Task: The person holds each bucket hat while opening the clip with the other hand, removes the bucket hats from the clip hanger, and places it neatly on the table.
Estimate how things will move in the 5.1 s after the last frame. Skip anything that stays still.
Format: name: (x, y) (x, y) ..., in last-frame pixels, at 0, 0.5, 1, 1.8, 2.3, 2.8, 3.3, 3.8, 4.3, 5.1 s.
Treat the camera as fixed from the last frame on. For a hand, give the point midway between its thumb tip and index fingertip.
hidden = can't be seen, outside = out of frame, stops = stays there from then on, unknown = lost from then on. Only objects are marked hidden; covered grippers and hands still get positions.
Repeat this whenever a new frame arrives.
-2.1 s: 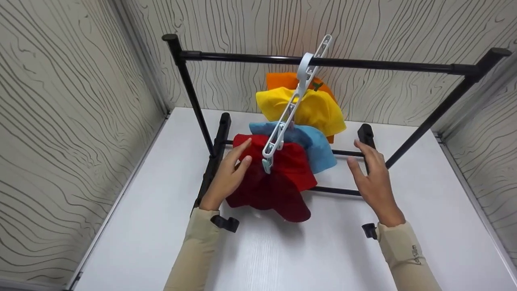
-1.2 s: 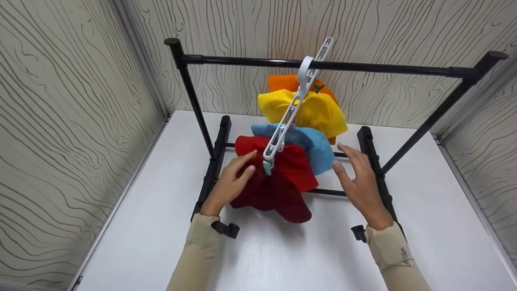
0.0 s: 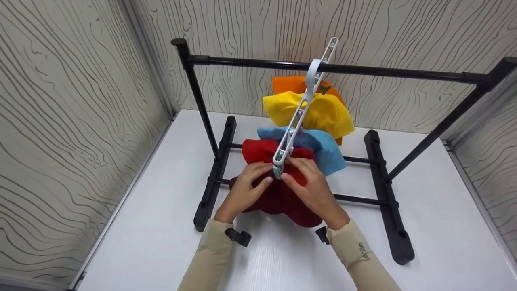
maroon bucket hat: (279, 200) (279, 201) (282, 202) (285, 203) (286, 205) (287, 208) (285, 213) (282, 215) (276, 217) (263, 213)
left hand: (279, 179) (284, 184) (285, 186) (287, 187) (289, 188) (289, 190) (286, 193) (282, 194) (276, 194) (261, 191)

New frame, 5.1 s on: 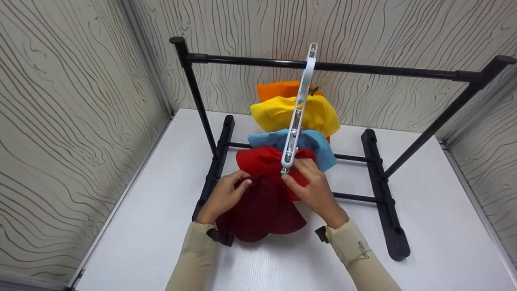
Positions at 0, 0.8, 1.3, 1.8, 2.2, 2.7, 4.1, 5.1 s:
maroon bucket hat: (259, 209) (240, 195) (227, 188) (214, 182) (205, 182) (198, 178) (197, 173) (194, 170)
left hand: (258, 188) (238, 173) (224, 166) (209, 161) (198, 161) (187, 159) (179, 160) (166, 162)
right hand: (291, 175) (292, 174) (295, 175) (297, 175) (297, 176) (302, 179) (313, 182) (317, 185)

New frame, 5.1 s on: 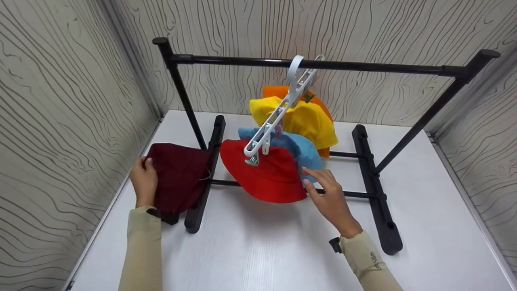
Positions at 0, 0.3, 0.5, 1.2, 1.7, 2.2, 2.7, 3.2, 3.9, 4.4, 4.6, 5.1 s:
maroon bucket hat: (178, 177) (176, 177) (175, 177) (178, 192) stops
red bucket hat: (264, 172) (264, 172) (264, 172) (264, 172) (264, 172) (264, 172) (264, 172) (264, 172) (264, 172) (277, 183) (278, 182) (278, 179)
left hand: (155, 165) (154, 167) (153, 167) (160, 170) (165, 173) (175, 177) (203, 170) (233, 163) (272, 159) (279, 161) stops
right hand: (309, 183) (311, 184) (310, 184) (312, 185) (312, 186) (314, 186) (312, 184) (309, 177) (293, 157) (286, 152) stops

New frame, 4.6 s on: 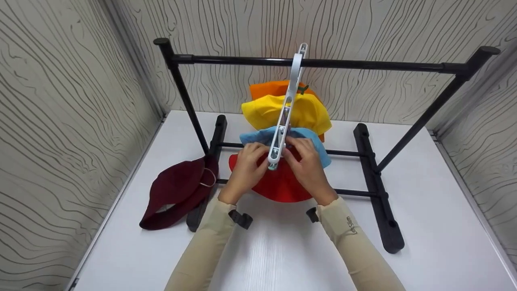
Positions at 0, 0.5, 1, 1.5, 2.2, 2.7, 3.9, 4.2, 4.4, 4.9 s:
red bucket hat: (279, 179) (278, 178) (280, 177) (281, 177) (283, 178) (282, 180) (289, 182) stops
white clip hanger: (289, 101) (292, 98) (309, 98) (311, 98) (312, 98) (312, 99) (309, 100) stops
left hand: (281, 161) (279, 160) (280, 158) (283, 158) (286, 158) (287, 159) (292, 163) (292, 165) stops
right hand: (288, 150) (288, 148) (293, 145) (296, 144) (296, 145) (297, 146) (303, 149) stops

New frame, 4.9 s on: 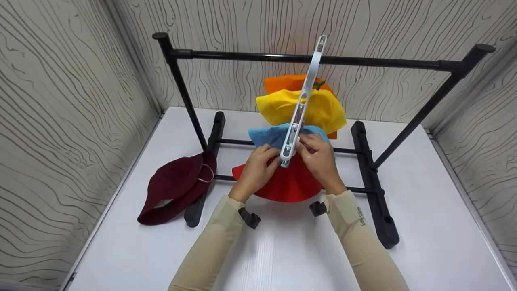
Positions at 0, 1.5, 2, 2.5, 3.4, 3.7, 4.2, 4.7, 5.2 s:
red bucket hat: (284, 179) (279, 183) (274, 184) (269, 184) (262, 185) (257, 185) (251, 186) (246, 187) (246, 187)
white clip hanger: (305, 98) (303, 99) (303, 100) (302, 101) (294, 101) stops
left hand: (291, 163) (282, 168) (276, 169) (269, 170) (257, 169) (249, 168) (240, 169) stops
right hand: (300, 146) (299, 149) (301, 149) (303, 149) (305, 151) (312, 150) (317, 151) (320, 152) (325, 153)

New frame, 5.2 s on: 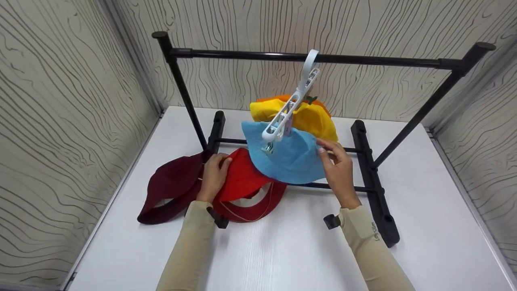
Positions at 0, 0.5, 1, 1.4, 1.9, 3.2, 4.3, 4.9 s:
left hand: (238, 166) (238, 166) (237, 167) (237, 167) (235, 168) (233, 174) (243, 149) (256, 136)

